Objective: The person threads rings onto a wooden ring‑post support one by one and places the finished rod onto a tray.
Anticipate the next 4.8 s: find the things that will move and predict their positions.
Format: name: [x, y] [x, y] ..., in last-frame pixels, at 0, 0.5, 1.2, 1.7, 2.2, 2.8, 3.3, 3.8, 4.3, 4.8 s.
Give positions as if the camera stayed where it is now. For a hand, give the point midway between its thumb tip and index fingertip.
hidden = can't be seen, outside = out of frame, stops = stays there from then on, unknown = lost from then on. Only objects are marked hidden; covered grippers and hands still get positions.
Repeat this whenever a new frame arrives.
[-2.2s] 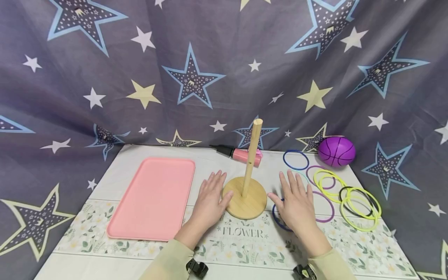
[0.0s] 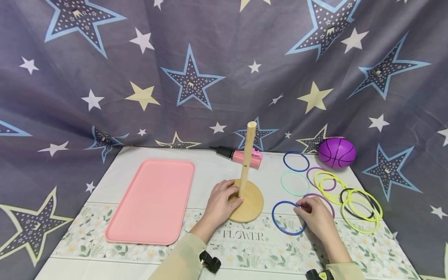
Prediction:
dark blue plastic ring: [289, 218] [289, 220] [287, 218] [286, 207] [283, 185] [279, 161] [265, 146] [250, 139] [242, 143] [239, 155]
left hand: [237, 194] [230, 194] [215, 190] [213, 193] stops
right hand: [291, 206] [291, 209] [291, 205] [292, 196] [292, 174] [288, 151] [279, 137] [266, 132] [257, 137] [252, 150]

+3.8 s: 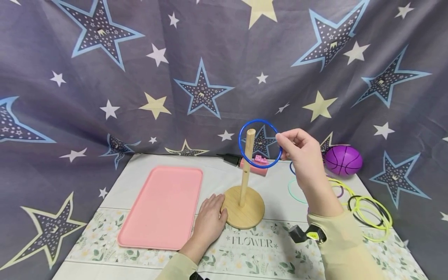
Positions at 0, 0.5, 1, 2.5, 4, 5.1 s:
dark blue plastic ring: [260, 143] [253, 148] [249, 160] [248, 195] [245, 203] [244, 204]
right hand: [274, 138] [266, 143] [260, 156] [256, 188] [252, 195] [264, 189]

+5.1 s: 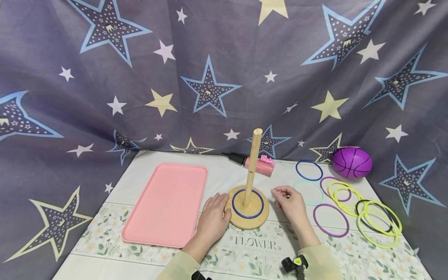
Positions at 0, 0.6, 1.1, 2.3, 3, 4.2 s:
right hand: [269, 190] [289, 185] [300, 186] [295, 199] [294, 201] [297, 195]

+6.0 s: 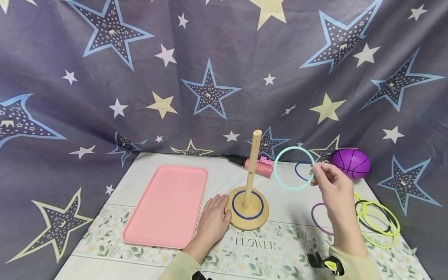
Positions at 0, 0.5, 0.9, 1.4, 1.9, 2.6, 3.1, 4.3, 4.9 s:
mint green plastic ring: [294, 168] [283, 151] [271, 146] [261, 148] [258, 154] [255, 172] [253, 183] [250, 202] [248, 203]
right hand: [307, 166] [298, 149] [286, 142] [276, 145] [273, 152] [266, 169] [264, 179] [258, 194] [257, 195]

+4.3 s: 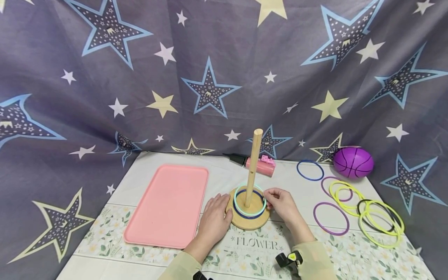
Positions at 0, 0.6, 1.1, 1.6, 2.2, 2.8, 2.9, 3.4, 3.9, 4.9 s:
right hand: [259, 194] [258, 195] [258, 196] [258, 196] [268, 194] [285, 194] [289, 194] [304, 202] [312, 206] [310, 214]

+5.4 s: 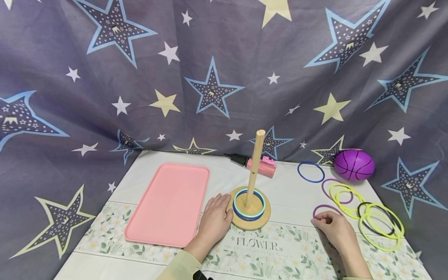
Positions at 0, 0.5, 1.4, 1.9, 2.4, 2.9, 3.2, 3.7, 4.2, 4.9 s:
purple plastic ring: [330, 219] [328, 219] [321, 202] [314, 197] [308, 190] [306, 173] [301, 165] [300, 152] [284, 143] [263, 141]
right hand: [309, 219] [309, 221] [310, 212] [310, 208] [313, 198] [311, 185] [311, 177] [313, 164] [298, 153] [276, 149]

